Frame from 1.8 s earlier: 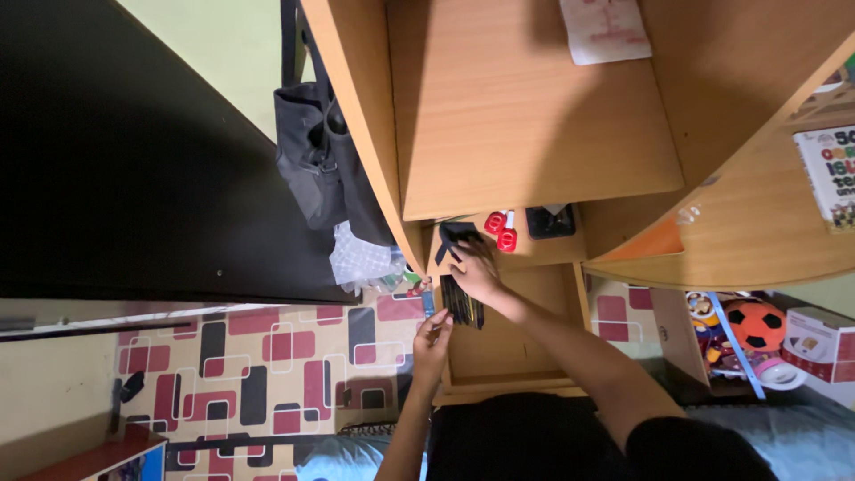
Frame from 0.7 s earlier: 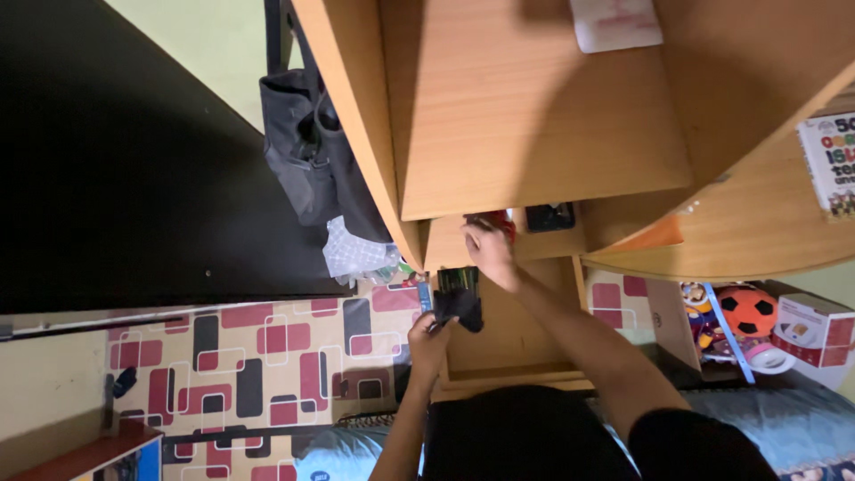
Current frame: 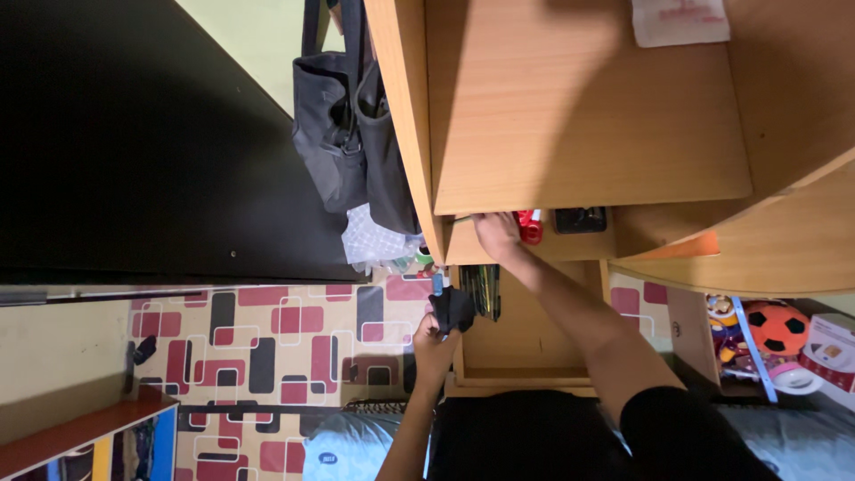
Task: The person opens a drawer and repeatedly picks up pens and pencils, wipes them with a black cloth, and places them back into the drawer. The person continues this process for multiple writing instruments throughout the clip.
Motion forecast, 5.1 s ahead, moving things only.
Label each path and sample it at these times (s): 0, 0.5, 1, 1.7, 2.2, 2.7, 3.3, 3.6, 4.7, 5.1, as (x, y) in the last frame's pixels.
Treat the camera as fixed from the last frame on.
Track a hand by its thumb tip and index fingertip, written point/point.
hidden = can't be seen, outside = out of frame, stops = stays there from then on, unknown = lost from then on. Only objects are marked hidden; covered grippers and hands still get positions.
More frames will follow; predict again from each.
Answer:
black cloth: (453, 310) (441, 322) (435, 315) (473, 335) (512, 347) (520, 318) (539, 329) (555, 349) (566, 362) (582, 365)
green pencil: (466, 218) (461, 229) (476, 284) (477, 320) (494, 328) (509, 322) (528, 314) (585, 336) (598, 335) (602, 349)
left hand: (456, 328)/(448, 330) (438, 330)/(432, 332) (435, 330)/(428, 338) (456, 340)/(458, 319) (503, 346)/(505, 338) (504, 314)/(505, 317) (531, 333)/(533, 321) (549, 354)/(553, 342) (560, 363)/(568, 355) (573, 367)/(579, 356)
right hand: (479, 218)/(476, 205) (473, 238)/(466, 229) (483, 289)/(483, 279) (490, 344)/(490, 330) (525, 358)/(526, 339) (560, 363)/(557, 355) (569, 357)/(568, 352) (593, 347)/(588, 332) (620, 330)/(612, 327) (597, 354)/(588, 347)

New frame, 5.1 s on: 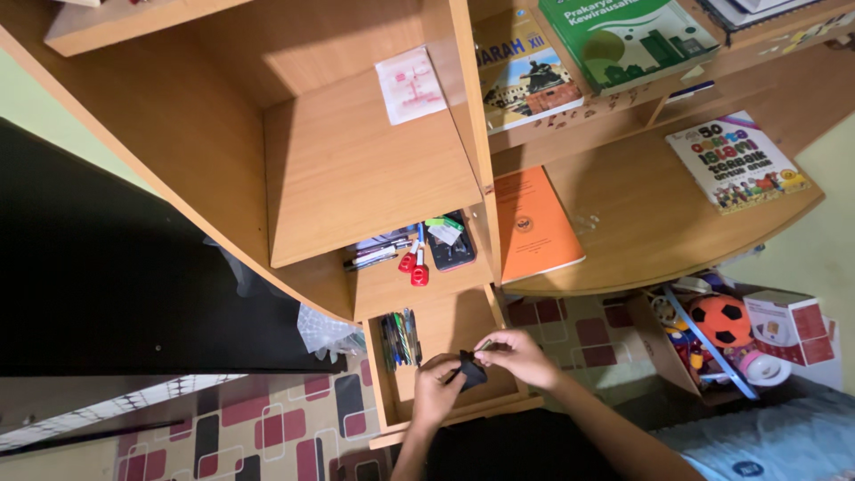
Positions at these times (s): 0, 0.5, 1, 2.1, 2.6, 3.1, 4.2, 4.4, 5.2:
black cloth: (470, 369) (460, 379) (469, 370) (400, 397) (417, 391) (411, 369) (392, 372) stops
green pencil: (486, 350) (481, 341) (462, 355) (415, 338) (386, 345) (382, 322) (366, 317) (370, 317) (379, 329)
left hand: (463, 373)/(466, 361) (455, 382)/(457, 372) (462, 377)/(460, 364) (400, 403)/(401, 386) (427, 381)/(425, 380) (418, 366)/(412, 362) (400, 367)/(399, 362) (398, 370)/(398, 366) (392, 361)/(396, 361)
right hand: (480, 355)/(475, 352) (507, 326)/(501, 325) (478, 361)/(472, 356) (477, 302)/(476, 306) (439, 329)/(436, 325) (424, 339)/(430, 334) (420, 327)/(415, 316) (420, 328)/(419, 316) (429, 348)/(429, 348)

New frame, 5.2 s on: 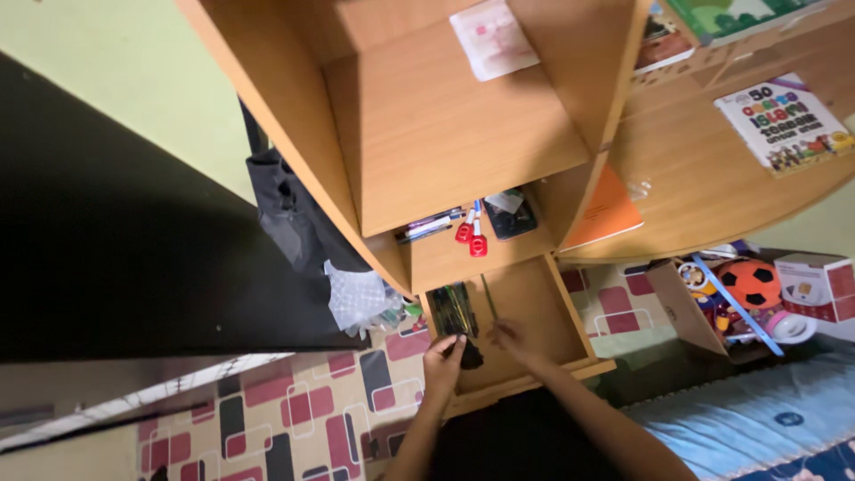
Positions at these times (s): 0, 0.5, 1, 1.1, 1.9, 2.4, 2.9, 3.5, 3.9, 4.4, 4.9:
black cloth: (468, 354) (466, 362) (471, 362) (472, 362) (474, 370) (471, 371) (467, 365) (508, 336) (535, 297) (517, 283) (512, 283)
green pencil: (490, 303) (495, 285) (527, 275) (533, 270) (499, 289) (477, 301) stops
left hand: (463, 339)/(464, 339) (463, 349)/(462, 351) (468, 347)/(467, 350) (471, 347)/(467, 349) (472, 354)/(471, 359) (469, 357)/(468, 358) (458, 353)/(460, 352) (471, 338)/(472, 335) (480, 308)/(479, 301) (434, 255)/(419, 236) (416, 256)/(411, 242)
right hand: (490, 325)/(486, 327) (498, 304)/(500, 298) (524, 302)/(524, 286) (531, 302)/(532, 288) (536, 303)/(545, 284) (501, 351)/(504, 340) (476, 358)/(471, 350) (512, 317)/(501, 321) (543, 280)/(526, 281) (525, 273)/(517, 283) (526, 273)/(517, 276)

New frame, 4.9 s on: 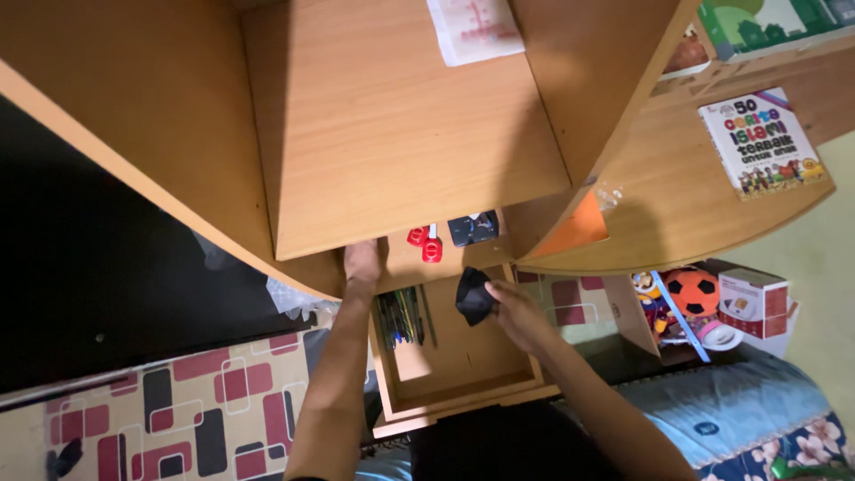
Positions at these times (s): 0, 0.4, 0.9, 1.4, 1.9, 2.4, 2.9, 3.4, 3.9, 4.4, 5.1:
black cloth: (474, 295) (477, 298) (481, 297) (496, 291) (512, 286) (508, 302) (529, 284) (535, 296) (517, 322) (535, 286) (547, 285)
white marker: hidden hidden (410, 239) (482, 294) (497, 305) (501, 289) (501, 308) (503, 315) (510, 306) (505, 318) (493, 327)
left hand: (374, 240)/(369, 223) (374, 236)/(367, 220) (407, 249)/(407, 242) (481, 321)/(478, 301) (492, 330)/(487, 310) (492, 326)/(486, 309) (500, 333)/(494, 316) (500, 343)/(497, 327) (500, 346)/(494, 331) (501, 347)/(496, 333) (486, 360)/(477, 345)
right hand: (492, 286)/(482, 287) (497, 289)/(488, 289) (507, 287)/(487, 286) (521, 284)/(496, 281) (515, 293)/(515, 278) (500, 305)/(496, 288) (524, 287)/(522, 274) (527, 299)/(523, 288) (505, 328)/(500, 317) (531, 284)/(527, 281) (552, 287)/(547, 279)

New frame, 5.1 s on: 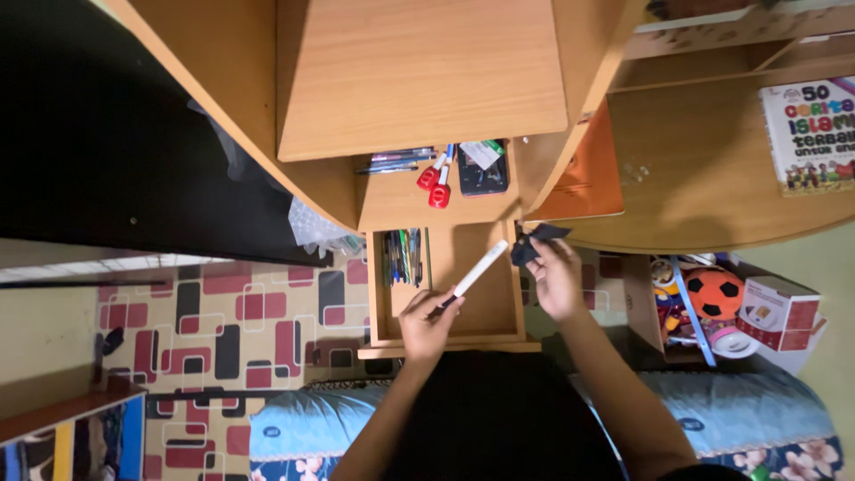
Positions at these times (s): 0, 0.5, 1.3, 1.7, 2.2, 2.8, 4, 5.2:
black cloth: (536, 243) (454, 286) (438, 250) (434, 253) (431, 249) (437, 249) (435, 292) (407, 269)
white marker: (474, 274) (439, 268) (420, 237) (417, 241) (410, 242) (423, 250) stops
left hand: (459, 300)/(453, 285) (442, 297)/(435, 288) (428, 287)/(424, 272) (424, 287)/(417, 267) (427, 292)/(420, 273) (424, 297)/(417, 277) (428, 300)/(433, 293) (385, 276)/(385, 286)
right hand: (540, 245)/(537, 237) (442, 285)/(444, 288) (427, 258)/(436, 245) (426, 257)/(430, 250) (423, 255)/(425, 247) (427, 255)/(433, 247) (442, 292)/(436, 288) (410, 180)/(407, 166)

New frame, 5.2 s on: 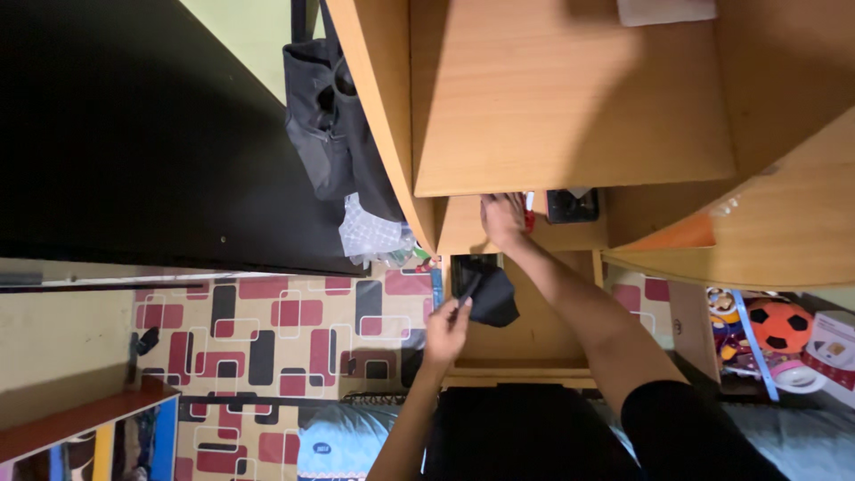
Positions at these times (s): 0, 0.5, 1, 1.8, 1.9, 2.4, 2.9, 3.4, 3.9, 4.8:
black cloth: (490, 297) (500, 345) (491, 350) (469, 318) (477, 314) (486, 307) (473, 301) (482, 308) (465, 306) (464, 307)
thin dark pencil: hidden (467, 199) (478, 217) (486, 297) (472, 294) (474, 299) (468, 311) (479, 318) (486, 319) (494, 315)
left hand: (468, 303)/(465, 313) (494, 354)/(486, 355) (486, 360)/(479, 359) (462, 320)/(466, 338) (463, 320)/(468, 338) (480, 329)/(484, 322) (461, 318)/(463, 310) (477, 326)/(478, 322) (456, 328)/(458, 311) (452, 330)/(453, 319)
right hand: (484, 202)/(482, 188) (491, 206)/(488, 193) (497, 227)/(499, 221) (493, 327)/(488, 325) (490, 326)/(487, 320) (494, 333)/(489, 324) (499, 349)/(494, 338) (497, 334)/(495, 323) (513, 328)/(507, 320) (521, 314)/(516, 313)

